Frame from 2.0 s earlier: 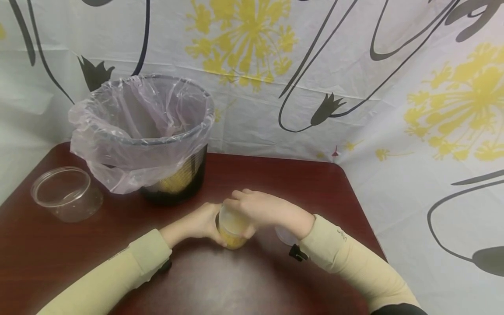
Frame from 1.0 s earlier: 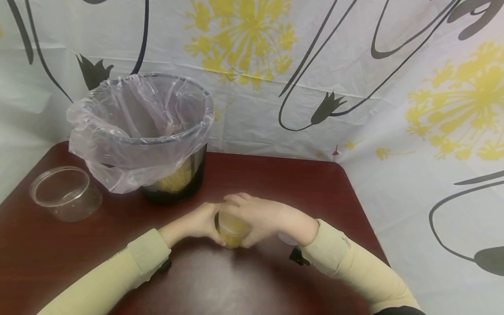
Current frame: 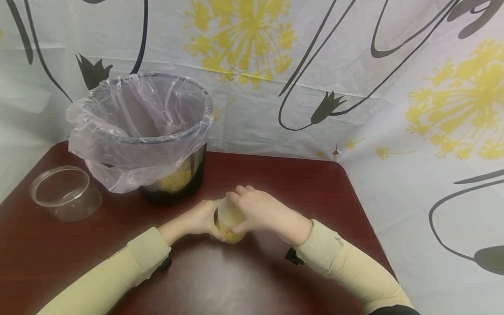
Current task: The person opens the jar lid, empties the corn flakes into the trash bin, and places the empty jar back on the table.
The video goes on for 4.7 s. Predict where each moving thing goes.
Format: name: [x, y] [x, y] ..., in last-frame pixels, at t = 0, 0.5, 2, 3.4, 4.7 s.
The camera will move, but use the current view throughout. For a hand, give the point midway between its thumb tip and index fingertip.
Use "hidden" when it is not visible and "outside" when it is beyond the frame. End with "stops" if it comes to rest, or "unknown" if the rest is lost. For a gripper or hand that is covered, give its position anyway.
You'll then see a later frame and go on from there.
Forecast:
small translucent jar lid: [233, 213] [233, 212] [233, 212] [238, 202] [266, 182]
right hand: [235, 214] [234, 218] [232, 214] [239, 207] [266, 182]

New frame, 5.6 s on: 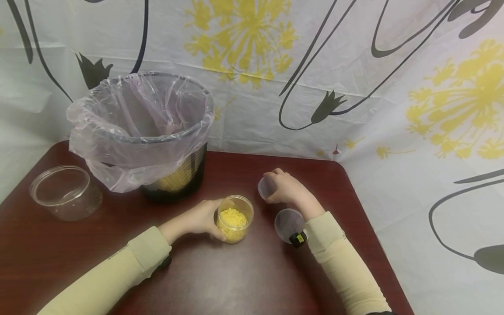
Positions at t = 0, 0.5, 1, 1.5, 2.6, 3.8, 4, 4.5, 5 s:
clear plastic jar: [235, 219] [235, 219] [234, 219] [234, 219] [229, 219] [203, 213] [197, 212] [182, 205] [167, 199]
left hand: [234, 222] [234, 222] [234, 222] [234, 222] [231, 221] [205, 217] [199, 215] [185, 211] [170, 207]
right hand: [270, 188] [271, 191] [271, 195] [270, 197] [270, 197] [269, 196] [268, 190] [266, 162] [261, 149]

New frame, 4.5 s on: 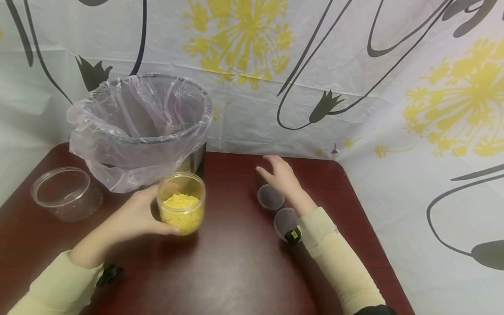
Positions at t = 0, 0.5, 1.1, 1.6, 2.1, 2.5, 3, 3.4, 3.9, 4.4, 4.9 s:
clear plastic jar: [182, 205] [167, 199] [151, 190] [140, 182] [131, 172] [127, 165] [122, 153] [110, 141] [97, 122] [88, 104] [85, 84]
left hand: [184, 210] [170, 206] [154, 199] [143, 190] [134, 182] [129, 176] [124, 163] [110, 149] [98, 131] [86, 110] [83, 90]
right hand: [265, 162] [260, 149] [241, 123] [225, 113] [212, 111] stops

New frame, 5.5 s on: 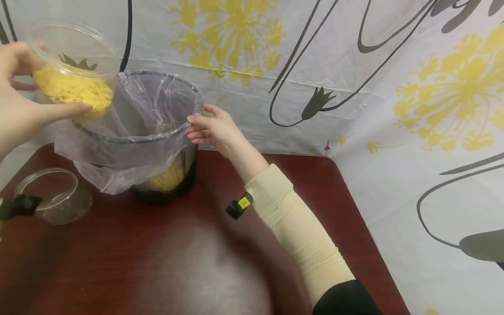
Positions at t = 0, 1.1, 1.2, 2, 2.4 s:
clear plastic jar: [75, 73] [77, 57] [78, 57] [81, 60] [85, 62]
left hand: [73, 88] [74, 74] [72, 73] [71, 61] [74, 60]

